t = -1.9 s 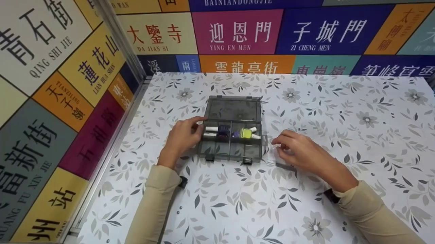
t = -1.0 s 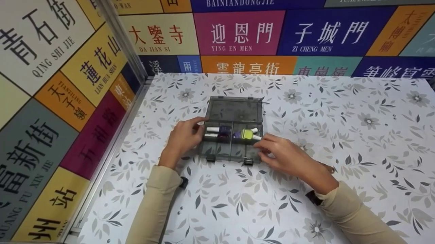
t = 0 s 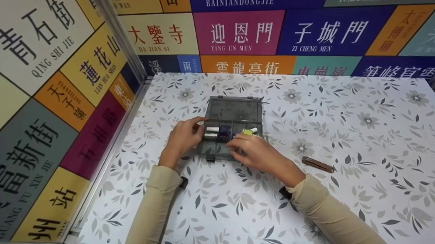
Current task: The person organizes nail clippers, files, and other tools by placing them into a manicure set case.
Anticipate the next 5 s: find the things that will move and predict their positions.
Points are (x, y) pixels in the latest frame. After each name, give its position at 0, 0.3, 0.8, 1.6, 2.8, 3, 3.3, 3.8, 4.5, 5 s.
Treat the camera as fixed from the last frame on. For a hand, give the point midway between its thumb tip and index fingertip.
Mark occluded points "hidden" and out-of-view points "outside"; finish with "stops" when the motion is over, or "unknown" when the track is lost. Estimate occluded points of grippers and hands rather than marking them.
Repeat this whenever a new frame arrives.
right hand: (232, 147) (229, 148) (232, 146) (272, 134) (277, 145) (277, 145) (277, 145) (279, 143) (258, 137) (234, 145)

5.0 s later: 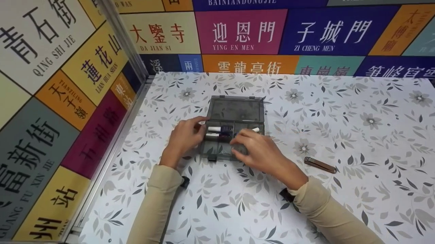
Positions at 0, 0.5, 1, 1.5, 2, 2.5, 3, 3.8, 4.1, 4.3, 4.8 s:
slim gray nail file: hidden hidden hidden hidden hidden (285, 165) (286, 167) (279, 164) (279, 160) (277, 156) (264, 151)
right hand: (236, 145) (229, 148) (233, 146) (259, 142) (273, 150) (283, 163) (287, 165) (286, 163) (284, 159) (282, 155) (266, 150)

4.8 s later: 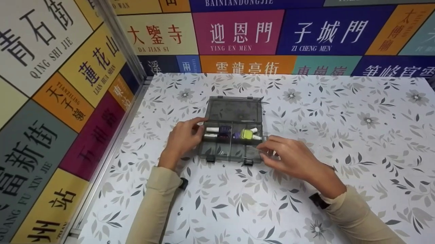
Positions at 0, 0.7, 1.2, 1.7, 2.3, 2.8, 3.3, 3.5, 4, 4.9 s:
slim gray nail file: (262, 151) (238, 149) (228, 148) (223, 149) stops
right hand: (264, 150) (243, 147) (233, 147) (227, 147) (233, 145) (236, 146) (261, 141) (271, 141) (291, 146) (309, 158)

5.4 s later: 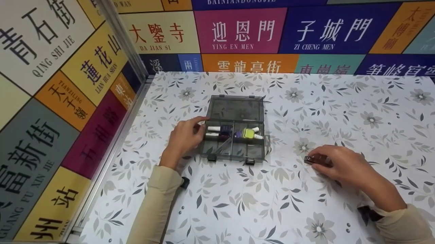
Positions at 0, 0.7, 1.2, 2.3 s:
brown metal nail clipper: (318, 161) (301, 155) (280, 148) (245, 144)
right hand: (314, 159) (296, 152) (276, 145) (242, 143)

